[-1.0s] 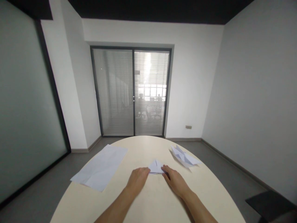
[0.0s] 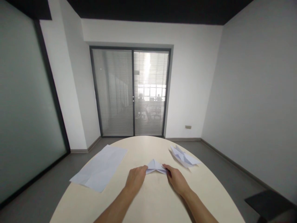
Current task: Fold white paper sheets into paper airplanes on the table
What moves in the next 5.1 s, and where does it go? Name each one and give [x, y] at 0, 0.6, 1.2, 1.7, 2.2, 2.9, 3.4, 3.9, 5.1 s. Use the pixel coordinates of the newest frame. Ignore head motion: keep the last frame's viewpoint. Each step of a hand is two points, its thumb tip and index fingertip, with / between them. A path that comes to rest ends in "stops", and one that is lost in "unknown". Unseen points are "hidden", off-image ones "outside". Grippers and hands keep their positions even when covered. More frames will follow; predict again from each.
small folded white paper: [155, 167] [155, 166] [154, 167] [153, 168] [154, 170] [153, 170] [155, 179] [156, 185] [155, 177]
left hand: [144, 170]/[147, 171] [143, 169]/[145, 167] [143, 168]/[145, 166] [148, 170]/[148, 169] [147, 171]/[150, 168] [150, 176]/[151, 171] [150, 179]/[153, 173] [152, 183]/[156, 175] [151, 179]/[154, 174]
right hand: [168, 172]/[162, 166] [169, 167]/[165, 164] [165, 168]/[161, 164] [157, 176]/[151, 170] [156, 183]/[150, 174] [156, 183]/[153, 173] [159, 181]/[154, 176] [159, 182]/[155, 174] [161, 174]/[157, 168]

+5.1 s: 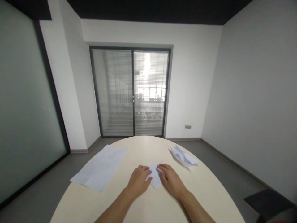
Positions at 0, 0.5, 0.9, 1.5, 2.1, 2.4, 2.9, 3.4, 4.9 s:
small folded white paper: [155, 176] [153, 174] [153, 173] [153, 172] [153, 170] [153, 169] [153, 170] [155, 170] [156, 177]
left hand: [151, 178]/[153, 173] [149, 175]/[152, 172] [149, 175]/[152, 171] [150, 176]/[152, 173] [150, 178]/[153, 173] [150, 178]/[153, 175] [149, 177]/[152, 174] [150, 179]/[153, 175] [148, 172]/[152, 171]
right hand: [160, 174]/[156, 167] [158, 179]/[158, 167] [158, 178]/[156, 165] [158, 178]/[154, 174] [157, 181]/[153, 175] [160, 177]/[155, 172] [159, 178]/[155, 175] [158, 178]/[157, 180] [161, 170]/[158, 167]

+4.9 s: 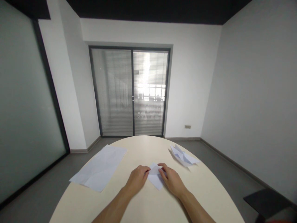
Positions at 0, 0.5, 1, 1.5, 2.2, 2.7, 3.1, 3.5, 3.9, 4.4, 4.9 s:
small folded white paper: [155, 177] [156, 177] [155, 176] [154, 176] [154, 176] [156, 179] [155, 178] [155, 178] [155, 177] [156, 172] [155, 167]
left hand: [148, 172]/[151, 171] [146, 173]/[151, 166] [146, 173]/[153, 166] [147, 174]/[153, 172] [148, 174]/[153, 173] [152, 179]/[156, 177] [151, 181]/[155, 173] [151, 181]/[154, 170] [147, 176]/[151, 164] [147, 170]/[150, 162] [146, 168]/[147, 161]
right hand: [161, 170]/[158, 166] [163, 170]/[160, 164] [164, 173]/[158, 164] [158, 174]/[155, 170] [155, 187]/[154, 169] [156, 182]/[152, 173] [158, 177]/[158, 168] [160, 174]/[158, 165] [160, 172]/[157, 165] [160, 171]/[166, 155] [157, 172]/[158, 166]

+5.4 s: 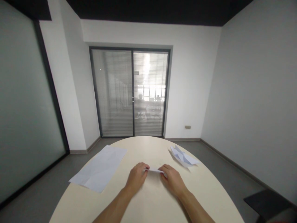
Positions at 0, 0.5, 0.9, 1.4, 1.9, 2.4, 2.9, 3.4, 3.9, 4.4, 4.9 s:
small folded white paper: [154, 171] [155, 177] [156, 182] [157, 182] [156, 177] [155, 173] [155, 172] [156, 171] [156, 170] [154, 170] [153, 171]
left hand: [145, 171]/[149, 169] [144, 177]/[151, 176] [152, 183]/[157, 174] [156, 197]/[157, 178] [157, 185]/[159, 180] [152, 173]/[153, 177] [150, 173]/[151, 175] [148, 177]/[151, 177] [147, 173]/[149, 173] [146, 174]/[149, 167] [148, 175]/[152, 175]
right hand: [164, 175]/[158, 173] [166, 179]/[156, 175] [162, 179]/[154, 175] [162, 178]/[155, 170] [161, 176]/[155, 176] [160, 171]/[160, 178] [161, 172]/[160, 176] [164, 173]/[163, 175] [166, 171]/[163, 171] [164, 174]/[158, 170] [158, 181]/[154, 171]

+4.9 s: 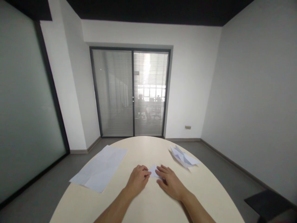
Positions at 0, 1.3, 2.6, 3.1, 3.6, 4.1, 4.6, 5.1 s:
left hand: [149, 175]/[153, 175] [152, 181]/[155, 175] [152, 181]/[156, 173] [152, 181]/[155, 173] [150, 177]/[153, 176] stops

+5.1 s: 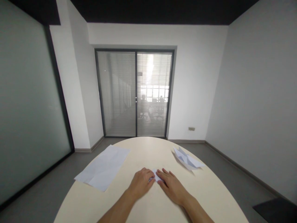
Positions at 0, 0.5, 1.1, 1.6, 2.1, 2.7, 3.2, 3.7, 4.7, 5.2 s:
left hand: [154, 179]/[155, 179] [154, 179]/[155, 178] [154, 179]/[156, 178] [153, 175]/[155, 176] [150, 170]/[154, 169] [147, 169]/[149, 167] [150, 173]/[154, 169] [152, 177]/[155, 174] [153, 174]/[155, 173] [152, 173]/[153, 172]
right hand: [159, 182]/[156, 173] [159, 181]/[156, 173] [159, 180]/[155, 174] [160, 179]/[155, 173] [161, 176]/[158, 168] [162, 174]/[157, 167] [163, 179]/[155, 173] [159, 181]/[155, 177] [159, 175]/[156, 174] [161, 174]/[159, 174]

